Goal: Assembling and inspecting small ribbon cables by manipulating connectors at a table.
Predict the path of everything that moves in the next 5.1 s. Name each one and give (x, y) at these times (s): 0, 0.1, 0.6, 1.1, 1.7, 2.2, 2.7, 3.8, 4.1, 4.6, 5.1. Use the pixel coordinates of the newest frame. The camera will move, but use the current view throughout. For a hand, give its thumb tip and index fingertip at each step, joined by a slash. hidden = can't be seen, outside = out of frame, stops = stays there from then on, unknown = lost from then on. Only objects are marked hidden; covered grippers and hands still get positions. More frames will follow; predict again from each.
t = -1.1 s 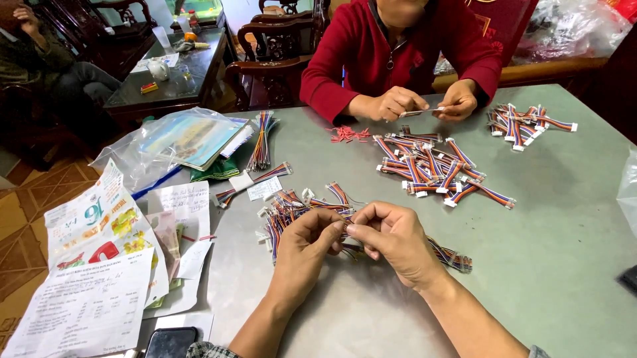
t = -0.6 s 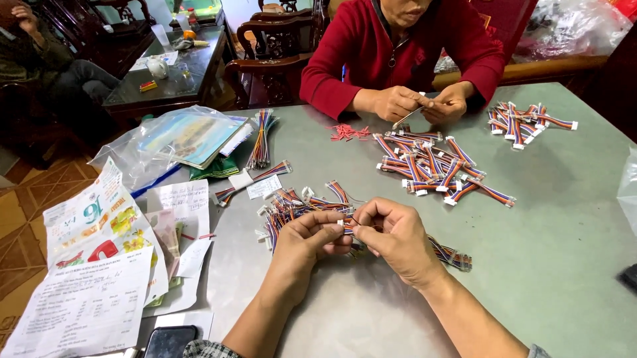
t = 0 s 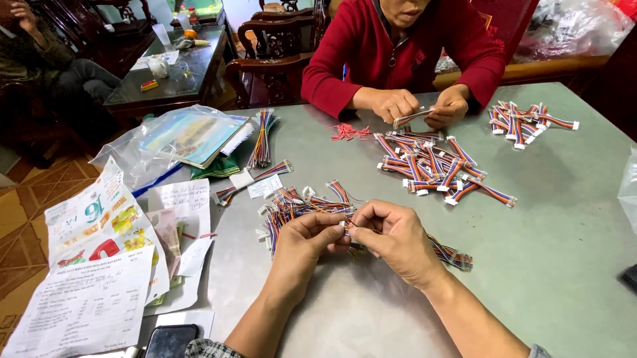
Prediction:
multicolored ribbon cable with white connector: (350, 228) (350, 229) (351, 227) (350, 229) (351, 231) (352, 232) (418, 246) (444, 237) stops
multicolored ribbon cable: hidden hidden hidden hidden hidden hidden (356, 238) (356, 238) (343, 234) (356, 219) (356, 206)
left hand: (343, 228)/(346, 221) (343, 228)/(348, 221) (342, 226)/(345, 219) (342, 227)/(346, 222) (343, 229)/(348, 222) (344, 230)/(351, 224) (297, 204)/(287, 202) (312, 216)/(313, 208) (321, 235)/(333, 213) (315, 226)/(323, 218) (350, 235)/(353, 233)
right hand: (349, 229)/(356, 233) (349, 227)/(356, 232) (349, 226)/(355, 230) (352, 227)/(354, 231) (356, 229)/(361, 236) (351, 231)/(357, 233) (407, 233)/(410, 231) (403, 197)/(402, 196) (356, 248)/(360, 242) (365, 233)/(355, 226) (349, 221)/(348, 216)

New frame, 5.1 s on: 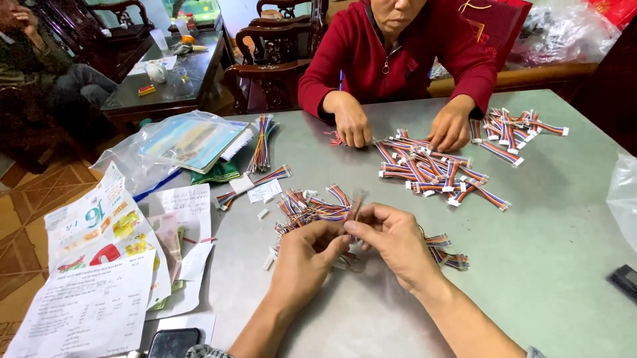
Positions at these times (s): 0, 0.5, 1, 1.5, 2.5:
multicolored ribbon cable: (354, 211) (363, 213) (363, 214) (362, 228) (367, 228)
left hand: (348, 239)/(352, 238) (344, 234)/(354, 233) (347, 235)/(349, 246) (356, 243)/(350, 254) (325, 237)/(329, 230)
right hand: (347, 226)/(346, 221) (349, 222)/(346, 217) (347, 225)/(349, 234) (364, 208)/(367, 214) (355, 218)/(352, 215)

